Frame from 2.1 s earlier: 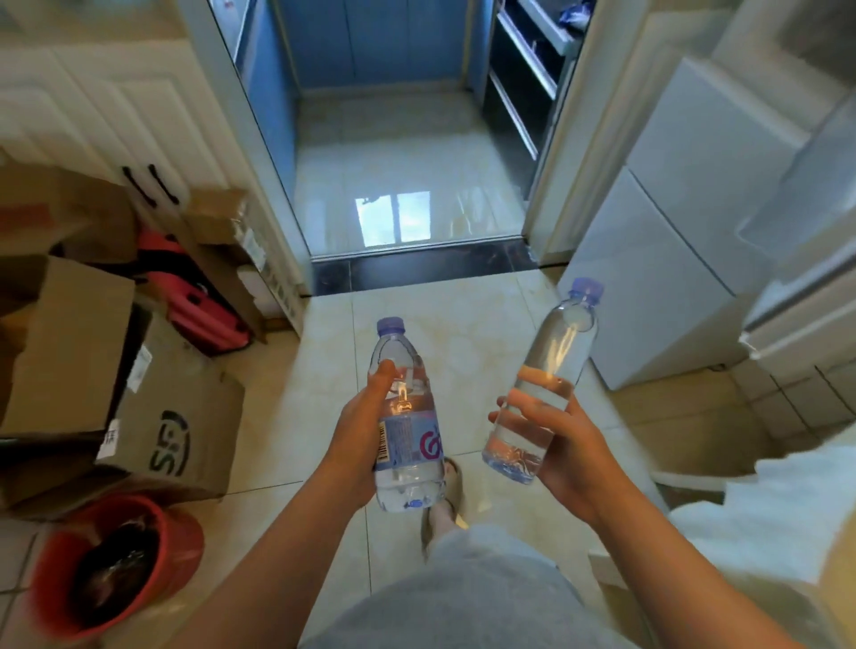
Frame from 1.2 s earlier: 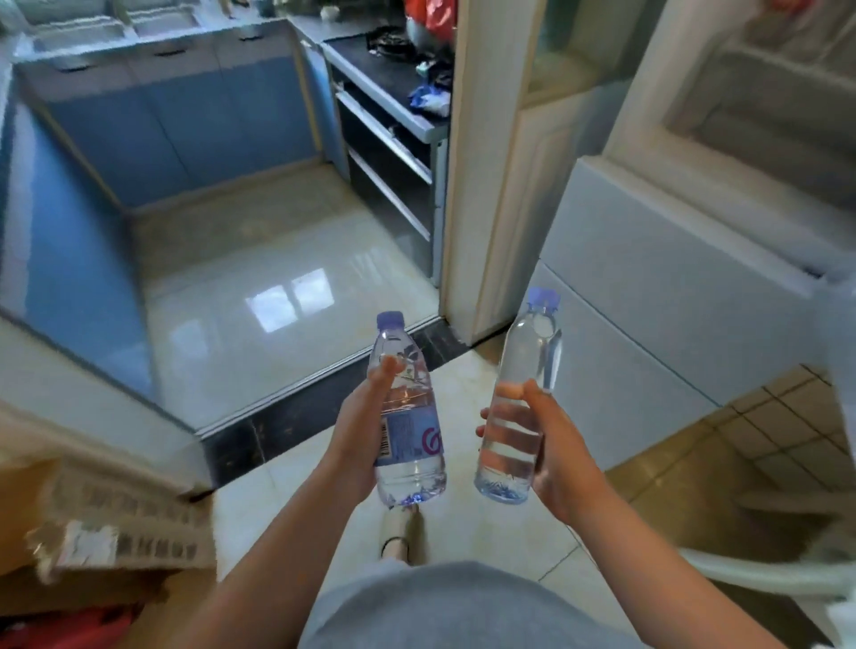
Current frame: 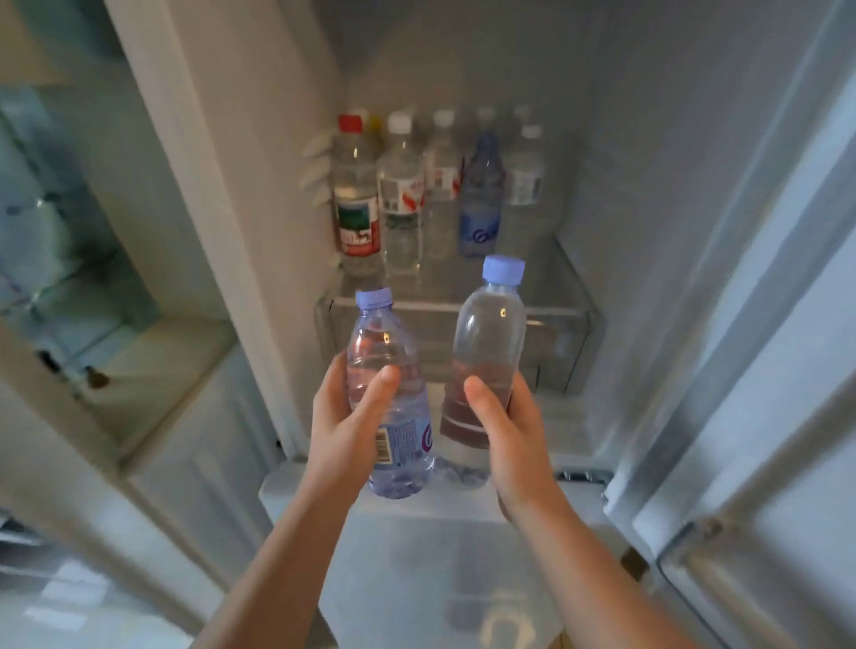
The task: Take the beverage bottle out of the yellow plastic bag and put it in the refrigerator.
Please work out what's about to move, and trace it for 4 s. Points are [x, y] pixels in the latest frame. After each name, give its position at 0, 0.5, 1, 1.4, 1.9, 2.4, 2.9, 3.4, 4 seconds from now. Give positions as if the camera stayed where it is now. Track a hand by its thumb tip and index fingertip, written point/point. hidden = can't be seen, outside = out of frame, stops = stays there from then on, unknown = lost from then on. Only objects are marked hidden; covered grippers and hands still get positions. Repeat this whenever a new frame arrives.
small water bottle with blue label: [389, 399] [433, 241] [448, 228] [449, 230] [447, 225] [443, 214] stops
tall clear bottle with blue cap: [481, 372] [493, 223] [497, 215] [498, 220] [495, 215] [486, 204] stops
left hand: [392, 372]/[390, 355] [449, 228]/[435, 197] [471, 212]/[444, 181] [463, 253]/[439, 206] [446, 279]/[426, 274] [445, 260]/[436, 266] [443, 268]/[432, 265] [417, 345]/[408, 305] [406, 499]/[379, 437]
right hand: [461, 385]/[460, 374] [478, 242]/[485, 222] [478, 225]/[488, 203] [479, 255]/[489, 226] [487, 286]/[490, 268] [477, 269]/[488, 256] [478, 274]/[495, 240] [444, 342]/[478, 299] [428, 481]/[459, 426]

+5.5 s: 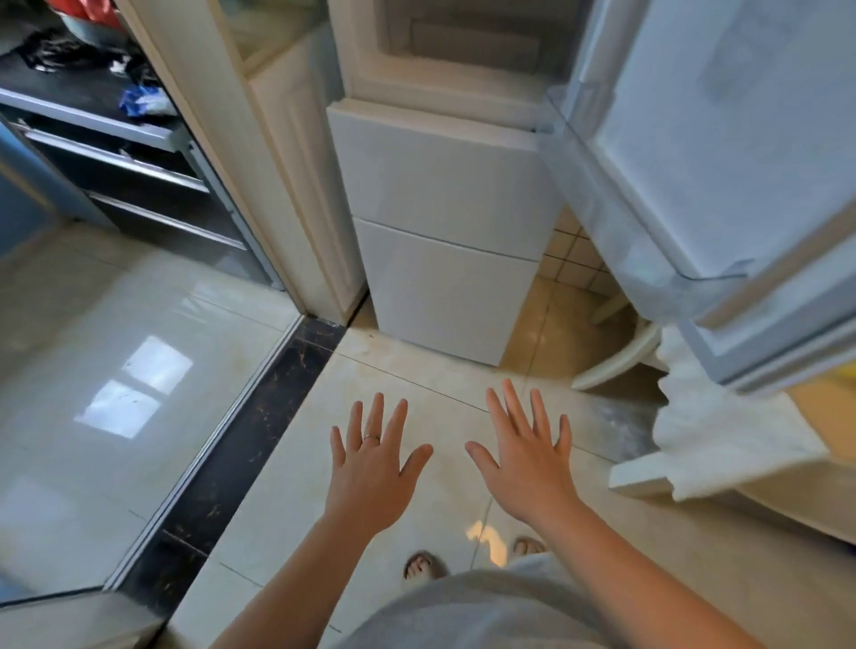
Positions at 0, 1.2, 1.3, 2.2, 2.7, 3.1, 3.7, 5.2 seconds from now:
left hand: [429, 443]/[401, 394] outside outside outside outside outside outside outside
right hand: [468, 435]/[492, 383] outside outside outside outside outside outside outside

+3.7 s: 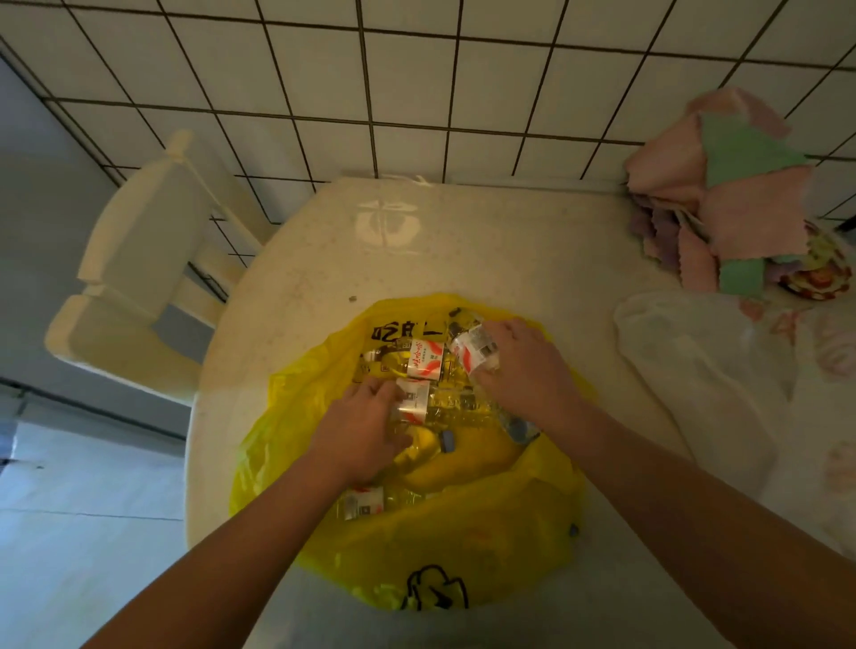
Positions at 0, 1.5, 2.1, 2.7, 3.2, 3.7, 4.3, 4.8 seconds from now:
purple-capped bottle with colorful label: [399, 447] [334, 509] outside outside hidden hidden outside outside
white-capped bottle with red and white label: [491, 372] [563, 437] outside hidden hidden outside outside outside
left hand: [412, 434]/[404, 389] [378, 565]/[331, 496] outside unknown
right hand: [475, 365]/[485, 327] [529, 499]/[574, 429] outside unknown

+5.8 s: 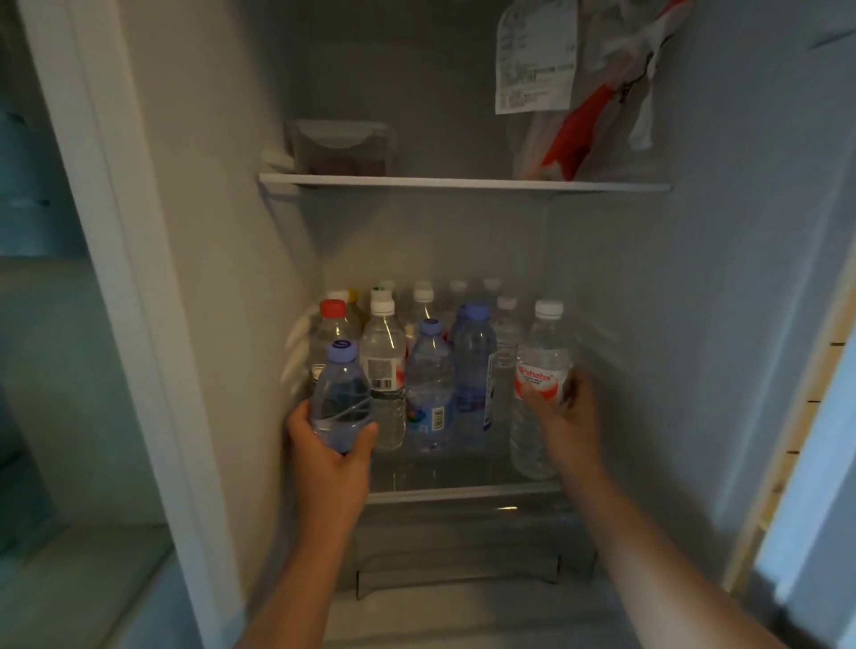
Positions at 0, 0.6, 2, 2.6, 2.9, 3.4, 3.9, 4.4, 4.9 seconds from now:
white-capped bottle with red and white label: [540, 391] [519, 382] [514, 372] [514, 372] [514, 372] hidden hidden hidden hidden
left hand: [374, 429]/[325, 396] [357, 463]/[312, 412] [366, 505]/[353, 481] outside/[379, 625] outside outside unknown
right hand: [521, 389]/[544, 370] [495, 408]/[518, 375] [506, 461]/[521, 414] outside/[469, 624] outside outside unknown

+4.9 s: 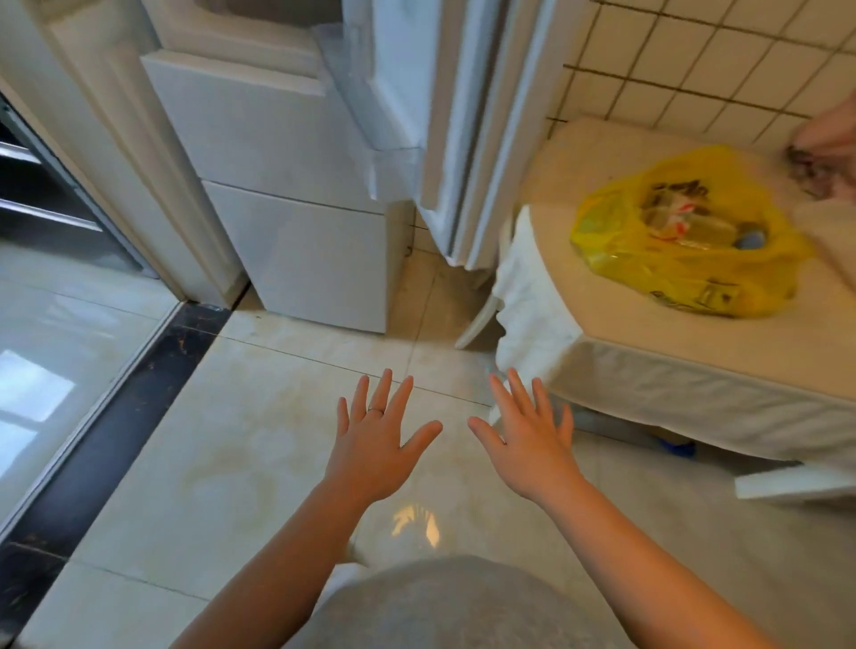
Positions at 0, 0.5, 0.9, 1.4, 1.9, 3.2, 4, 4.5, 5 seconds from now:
white-capped bottle with red and white label: [686, 227] [686, 227] [686, 227] [686, 227] [683, 220] [680, 243] [722, 189] [776, 250] [739, 365]
white-capped bottle with red and white label: [689, 206] [689, 206] [689, 206] [689, 206] [689, 206] [694, 201] outside outside [796, 297]
left hand: [436, 420]/[407, 371] [687, 430]/[635, 380] [758, 358]/[706, 323] [764, 238]/[716, 230] [711, 208]/[681, 226] [706, 206]/[650, 229] [768, 163]/[720, 154] [841, 200]/[770, 204] [791, 318]/[726, 316]
right hand: [473, 413]/[493, 370] [734, 447]/[738, 409] [800, 383]/[803, 355] [815, 249]/[796, 237] [738, 217]/[727, 198] [696, 209]/[691, 187] [840, 135]/outside outside/[839, 183] [812, 298]/[767, 287]

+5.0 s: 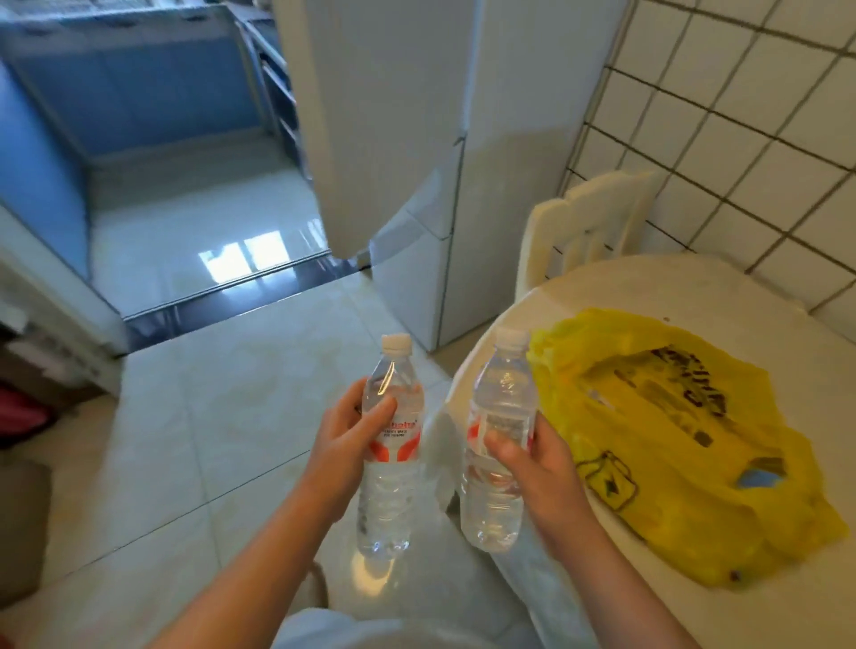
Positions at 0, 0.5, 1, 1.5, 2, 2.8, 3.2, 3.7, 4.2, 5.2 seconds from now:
white-capped bottle with red and white label: [389, 448] [60, 341] [34, 217] [105, 116] [183, 67] outside outside outside outside outside
white-capped bottle with red and white label: [499, 440] [188, 322] [121, 213] [166, 126] [224, 85] outside outside outside outside outside
left hand: [394, 404]/[400, 389] [66, 309]/[107, 304] [43, 205]/[60, 203] [118, 109]/[132, 113] [192, 57]/[219, 68] outside outside outside outside outside
right hand: [488, 440]/[488, 412] [162, 325]/[203, 312] [110, 220]/[125, 208] [153, 124]/[179, 127] [216, 82]/[240, 86] outside outside outside outside outside

